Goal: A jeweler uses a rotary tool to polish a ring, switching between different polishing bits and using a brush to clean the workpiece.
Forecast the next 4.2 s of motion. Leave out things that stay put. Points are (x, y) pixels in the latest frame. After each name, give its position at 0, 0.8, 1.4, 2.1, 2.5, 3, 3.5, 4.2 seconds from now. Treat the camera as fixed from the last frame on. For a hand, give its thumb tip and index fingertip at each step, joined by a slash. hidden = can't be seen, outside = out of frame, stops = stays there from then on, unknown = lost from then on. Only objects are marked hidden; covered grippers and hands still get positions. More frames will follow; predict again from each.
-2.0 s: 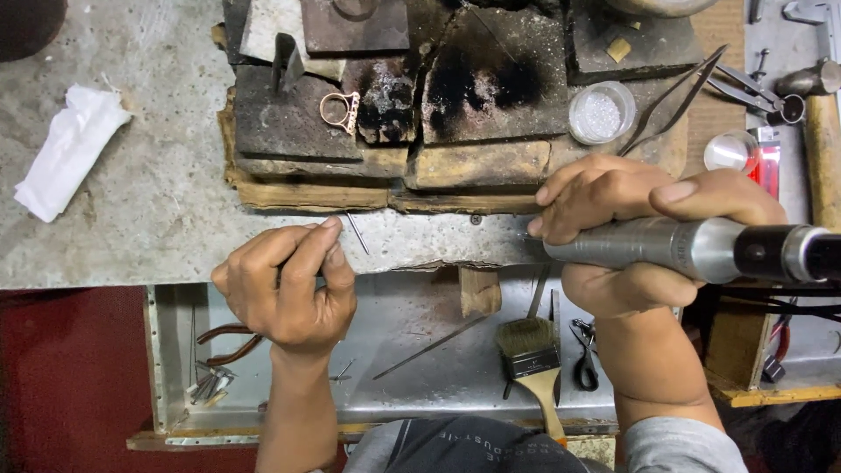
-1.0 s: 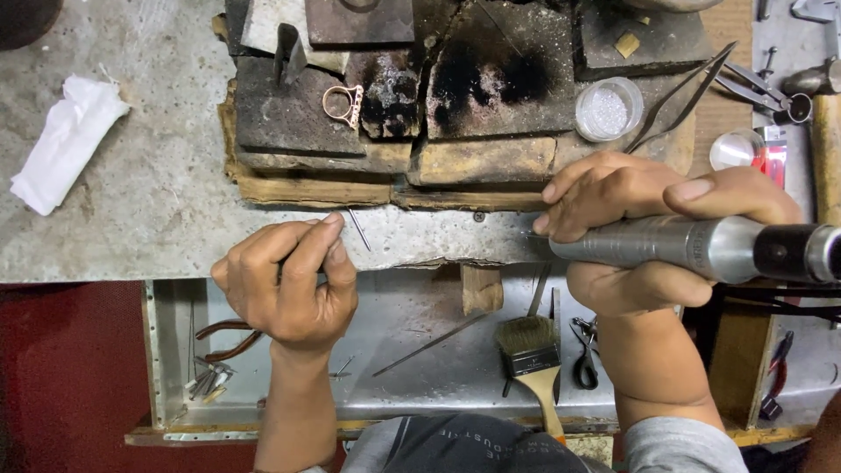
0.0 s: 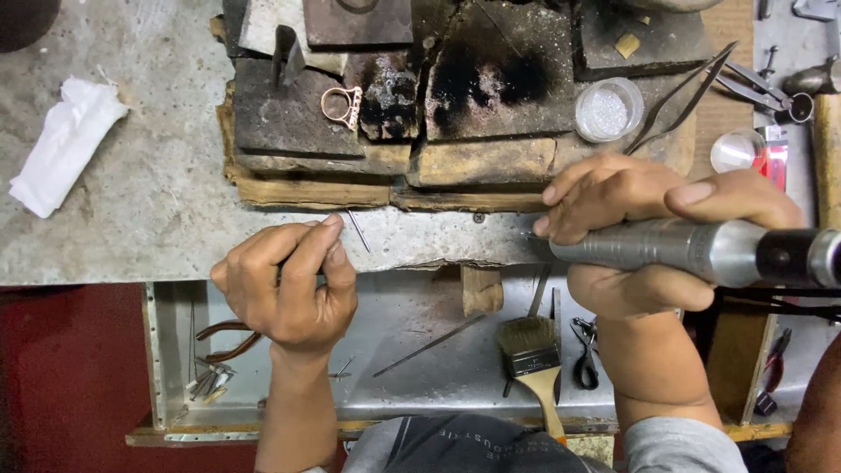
right hand: (690, 311)/(683, 203) (692, 310)/(689, 206) (693, 308)/(685, 206) (702, 296)/(692, 199) (688, 303)/(686, 198) (689, 293)/(686, 197) (698, 314)/(684, 196) (691, 310)/(683, 201)

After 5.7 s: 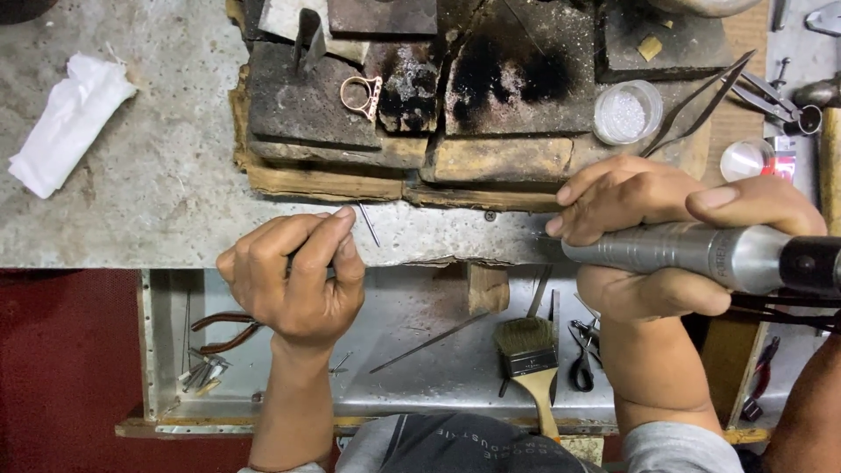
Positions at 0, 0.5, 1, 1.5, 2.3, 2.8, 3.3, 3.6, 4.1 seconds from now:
right hand: (706, 319)/(652, 193) (709, 318)/(693, 204) (711, 322)/(709, 214) (712, 323)/(709, 216) (697, 317)/(697, 216) (704, 304)/(707, 207) (713, 321)/(707, 214) (706, 321)/(694, 205) (712, 318)/(697, 209)

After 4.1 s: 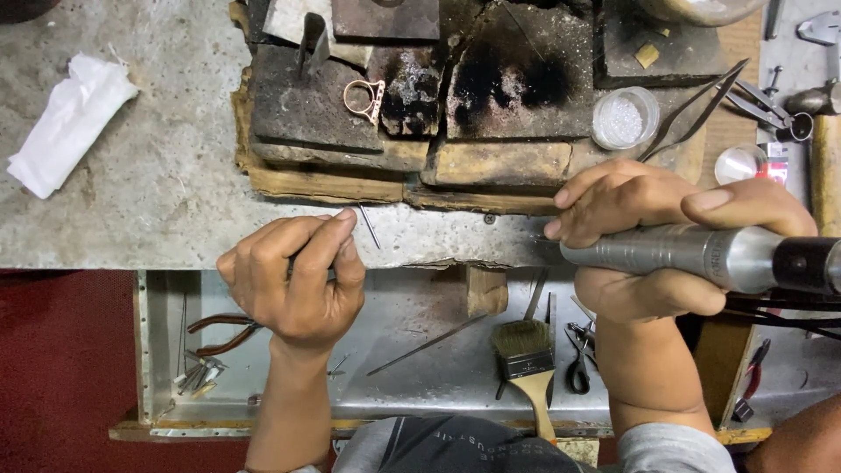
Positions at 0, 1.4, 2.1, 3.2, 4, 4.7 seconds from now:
silver rotary tool handpiece: (716, 256) (714, 260) (719, 246) (724, 251) (723, 260) (721, 239)
right hand: (708, 318)/(693, 212) (700, 311)/(699, 214) (707, 300)/(701, 202) (714, 294)/(713, 207) (701, 320)/(585, 243) (703, 290)/(703, 202)

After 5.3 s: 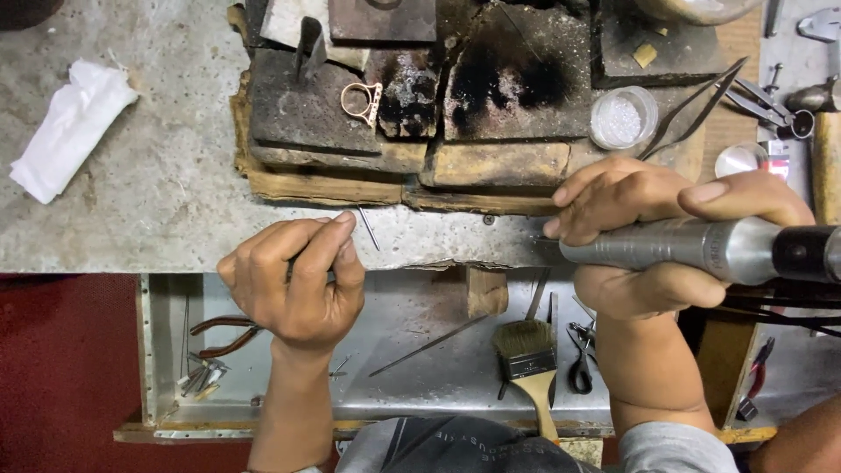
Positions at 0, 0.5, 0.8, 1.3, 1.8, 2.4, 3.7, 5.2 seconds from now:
right hand: (705, 301)/(693, 204) (686, 290)/(696, 209) (674, 289)/(681, 205) (693, 294)/(684, 200) (712, 311)/(701, 205) (704, 320)/(653, 200) (698, 305)/(692, 212) (708, 317)/(701, 213)

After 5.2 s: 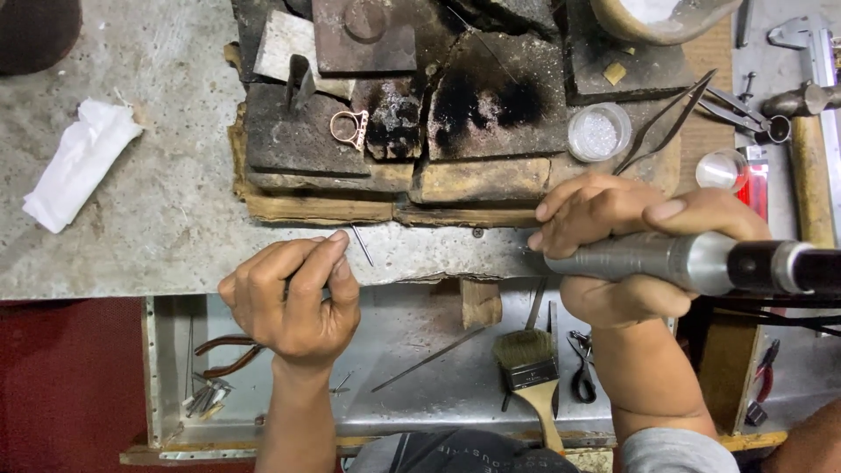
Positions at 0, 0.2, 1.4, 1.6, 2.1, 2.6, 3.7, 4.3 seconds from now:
right hand: (671, 318)/(662, 220) (658, 297)/(661, 214) (672, 302)/(667, 214) (672, 324)/(637, 216) (679, 322)/(662, 220) (666, 326)/(657, 224) (670, 317)/(575, 253) (671, 299)/(573, 231)

